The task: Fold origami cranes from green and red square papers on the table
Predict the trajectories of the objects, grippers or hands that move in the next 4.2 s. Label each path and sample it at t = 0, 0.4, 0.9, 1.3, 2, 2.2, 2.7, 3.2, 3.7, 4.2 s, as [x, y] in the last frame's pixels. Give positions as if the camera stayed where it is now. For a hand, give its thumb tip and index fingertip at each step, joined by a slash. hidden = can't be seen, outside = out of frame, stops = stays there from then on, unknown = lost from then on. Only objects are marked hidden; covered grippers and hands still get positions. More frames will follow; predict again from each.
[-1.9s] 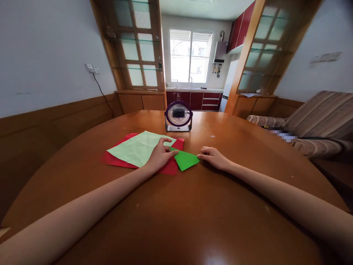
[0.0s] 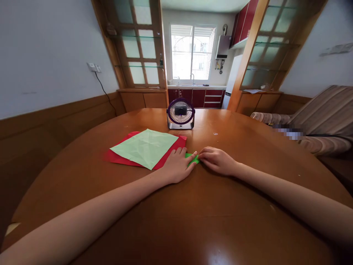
left hand: [196, 163]/[197, 153] [189, 162]/[192, 151] [184, 162]/[188, 152] [182, 157]/[186, 151] [181, 158]/[185, 151] [183, 160]/[185, 151] [189, 165]/[184, 149] [190, 167]/[183, 150] [186, 168]/[180, 151] [187, 170]/[180, 151]
right hand: [203, 159]/[198, 161] [204, 163]/[198, 163] [197, 165]/[189, 163] [194, 169]/[184, 168] [197, 176]/[186, 175] [198, 173]/[187, 171] [191, 167]/[185, 155] [192, 169]/[184, 157] [194, 170]/[190, 154] [200, 169]/[200, 153]

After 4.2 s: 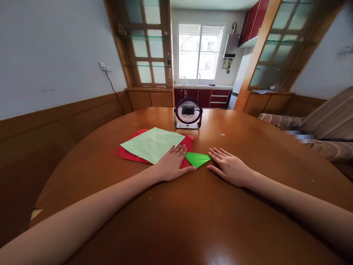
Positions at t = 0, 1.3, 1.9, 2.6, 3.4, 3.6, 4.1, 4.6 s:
left hand: [195, 168]/[188, 149] [193, 168]/[190, 155] [191, 161]/[190, 157] [186, 159]/[192, 160] [184, 162]/[189, 164] stops
right hand: [208, 168]/[208, 153] [215, 163]/[208, 159] [219, 154]/[213, 149] [197, 162]/[195, 157] [203, 167]/[201, 168] [205, 169]/[197, 168] [206, 173]/[195, 171] [208, 175]/[197, 173]

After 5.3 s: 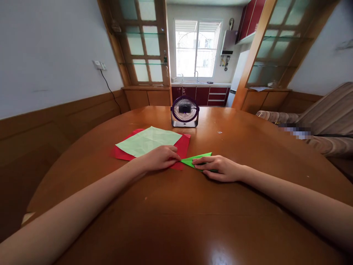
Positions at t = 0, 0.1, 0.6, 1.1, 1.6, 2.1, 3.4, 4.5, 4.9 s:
bright green folded origami paper: [196, 160] [196, 161] [196, 160] [196, 161] [196, 161] [198, 162] [201, 162] [202, 153] [203, 159]
left hand: [179, 160]/[182, 164] [180, 158]/[181, 161] [187, 159]/[179, 160] [185, 160]/[178, 160] [194, 172]/[196, 152] [197, 187]/[199, 157] [184, 167]/[189, 164] [187, 152]/[188, 154] [187, 155]/[189, 156]
right hand: [206, 173]/[194, 172] [206, 174]/[194, 172] [205, 174]/[194, 173] [206, 174]/[194, 172] [205, 174]/[195, 172] [210, 177]/[201, 176] [212, 170]/[211, 174] [211, 154]/[206, 149] [203, 152]/[202, 136]

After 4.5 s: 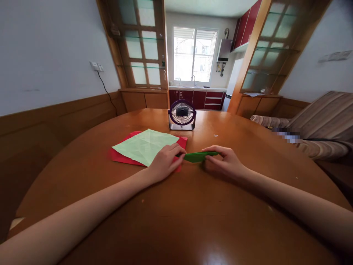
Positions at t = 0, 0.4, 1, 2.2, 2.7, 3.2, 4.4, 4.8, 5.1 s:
bright green folded origami paper: [199, 156] [199, 161] [196, 166] [197, 159] [196, 161] [195, 161] [197, 158] stops
left hand: [184, 155]/[185, 157] [184, 158]/[186, 159] [189, 172]/[191, 168] [188, 164]/[188, 158] [188, 164]/[188, 159] [188, 165]/[188, 164] [189, 161]/[191, 160] [188, 159]/[191, 159] [191, 163]/[192, 161]
right hand: [207, 157]/[202, 152] [200, 155]/[198, 139] [203, 166]/[194, 165] [201, 157]/[199, 152] [201, 157]/[199, 144] [201, 157]/[198, 145] [202, 160]/[200, 156] stops

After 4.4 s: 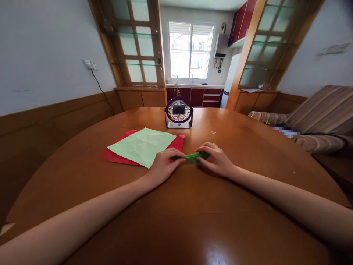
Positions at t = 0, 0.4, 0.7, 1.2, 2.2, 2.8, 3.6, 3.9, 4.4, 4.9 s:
left hand: [185, 159]/[187, 158] [184, 158]/[187, 158] [187, 162]/[188, 159] [186, 159]/[189, 159] [186, 155]/[187, 157] [187, 164]/[185, 165] [186, 168]/[184, 164] [185, 170]/[182, 165] [179, 168]/[180, 163] [176, 168]/[177, 164]
right hand: [198, 158]/[196, 154] [199, 155]/[199, 155] [199, 156]/[198, 155] [198, 154]/[196, 147] [191, 149]/[190, 149] [191, 148]/[193, 151] [192, 147]/[196, 151] [192, 148]/[196, 152] [191, 148]/[195, 153] [191, 154]/[194, 157]

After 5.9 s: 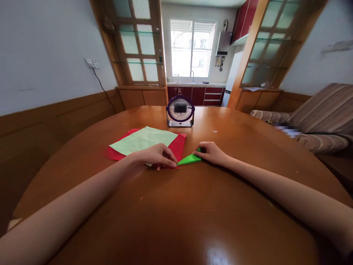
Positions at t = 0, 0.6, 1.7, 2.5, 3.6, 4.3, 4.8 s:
left hand: [178, 167]/[175, 167] [184, 160]/[179, 162] [184, 164]/[193, 158] [182, 165]/[193, 158] [187, 156]/[187, 157] [187, 155]/[181, 162] [184, 153]/[175, 157]
right hand: [193, 153]/[196, 155] [193, 153]/[196, 155] [196, 167]/[186, 166] [200, 168]/[191, 166] [192, 156]/[189, 157] [193, 155]/[195, 159] [194, 153]/[197, 158]

